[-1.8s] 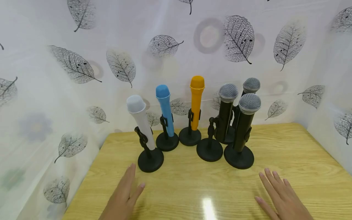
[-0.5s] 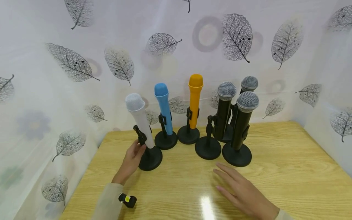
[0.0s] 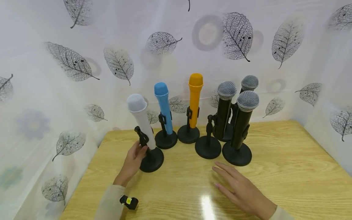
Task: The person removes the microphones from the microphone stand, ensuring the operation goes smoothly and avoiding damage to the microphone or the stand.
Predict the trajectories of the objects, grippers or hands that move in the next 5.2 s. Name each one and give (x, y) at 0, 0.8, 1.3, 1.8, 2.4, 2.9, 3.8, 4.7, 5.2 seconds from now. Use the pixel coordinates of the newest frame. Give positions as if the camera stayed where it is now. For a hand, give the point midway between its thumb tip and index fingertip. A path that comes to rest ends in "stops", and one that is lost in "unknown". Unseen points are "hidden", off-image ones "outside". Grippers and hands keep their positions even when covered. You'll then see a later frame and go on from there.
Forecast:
white microphone: (142, 120) (155, 129) (164, 132) (175, 134) (185, 135) (188, 135) (187, 135) (188, 132) (188, 129)
black microphone stand: (149, 152) (157, 163) (163, 166) (170, 169) (177, 171) stops
left hand: (146, 143) (156, 154) (163, 159) (172, 162) (178, 162) (182, 162) stops
right hand: (213, 177) (202, 168) (194, 159) (184, 146) (182, 139) (185, 139) (183, 138) (183, 137) (184, 134)

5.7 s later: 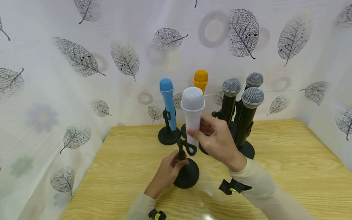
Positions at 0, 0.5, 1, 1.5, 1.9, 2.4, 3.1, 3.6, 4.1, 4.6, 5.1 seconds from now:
white microphone: (193, 120) (192, 116) (193, 112) (194, 106) (219, 78) (223, 106) (225, 139) (230, 158) (245, 171) (266, 181) (280, 178)
black microphone stand: (184, 166) (184, 166) (184, 166) (184, 166) (185, 165) (184, 165) (180, 164) (175, 162) (168, 159) (160, 155) (151, 152)
left hand: (187, 160) (187, 160) (187, 160) (186, 160) (187, 160) (186, 159) (182, 159) (177, 157) (169, 154) (161, 150) (151, 145)
right hand: (188, 125) (187, 122) (188, 118) (190, 111) (208, 89) (216, 109) (219, 138) (223, 152) (236, 163) (255, 171) (271, 166)

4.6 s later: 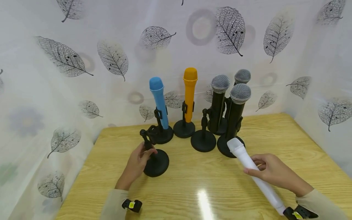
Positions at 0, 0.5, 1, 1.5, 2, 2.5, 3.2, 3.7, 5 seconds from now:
white microphone: (255, 174) (268, 170) (269, 158) (267, 153) stops
black microphone stand: (152, 155) (143, 151) (137, 147) (134, 142) (133, 141) stops
blue microphone: (161, 103) (161, 103) (161, 103) (161, 103) (161, 103) (161, 103) (161, 103) (161, 103) (163, 110)
black microphone stand: (160, 128) (160, 128) (160, 128) (160, 128) (160, 128) (160, 128) (160, 128) (161, 128) (163, 137)
left hand: (153, 149) (143, 144) (137, 140) (134, 133) (131, 130) (127, 138) (159, 139) (157, 120) (163, 127)
right hand: (245, 166) (260, 160) (262, 152) (260, 149) (259, 150) (260, 149) (268, 139) (254, 146) (211, 150)

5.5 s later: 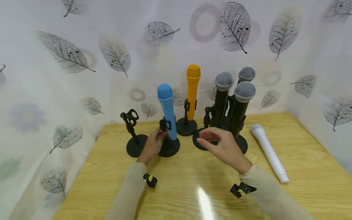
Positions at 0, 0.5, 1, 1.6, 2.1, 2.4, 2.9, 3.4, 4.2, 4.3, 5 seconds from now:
blue microphone: (168, 112) (175, 120) (182, 127) (187, 132) (188, 134) (188, 134) (190, 134) (193, 133) (194, 122) (194, 121) (196, 113)
black microphone stand: (167, 140) (171, 149) (176, 156) (180, 162) (180, 163) (181, 164) (182, 164) stops
left hand: (167, 131) (172, 141) (177, 149) (181, 153) (182, 155) (183, 156) (184, 156) (186, 158) stops
right hand: (199, 138) (192, 131) (187, 130) (182, 132) (182, 133) (182, 134) (184, 134) (187, 134) (188, 121) (188, 121) (190, 112)

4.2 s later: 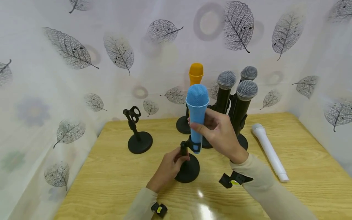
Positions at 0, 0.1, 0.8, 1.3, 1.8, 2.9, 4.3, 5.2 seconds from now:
blue microphone: (197, 119) (197, 118) (199, 110) (205, 101) (220, 105) (271, 150) (285, 150) (282, 151)
right hand: (191, 119) (191, 118) (193, 109) (199, 102) (213, 105) (264, 142) (281, 143) (279, 141)

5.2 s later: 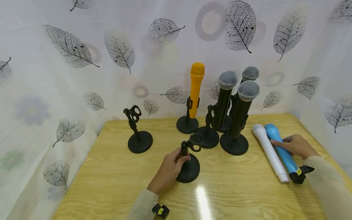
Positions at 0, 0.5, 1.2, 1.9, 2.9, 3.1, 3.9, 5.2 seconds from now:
black microphone stand: (186, 163) (177, 155) (164, 137) stops
black microphone with silver mesh head: (241, 112) (241, 112) (241, 112) (241, 112) (240, 112) (240, 117) (229, 134) (214, 141)
black microphone stand: (235, 141) (235, 141) (235, 141) (235, 141) (240, 143) (240, 147) (228, 160) (215, 166)
left hand: (189, 156) (180, 149) (165, 132) (161, 134) (183, 165) (187, 168) (196, 172) (207, 152)
right hand: (279, 141) (282, 142) (294, 139) (271, 130) (236, 135) (236, 140) (226, 153) (211, 159)

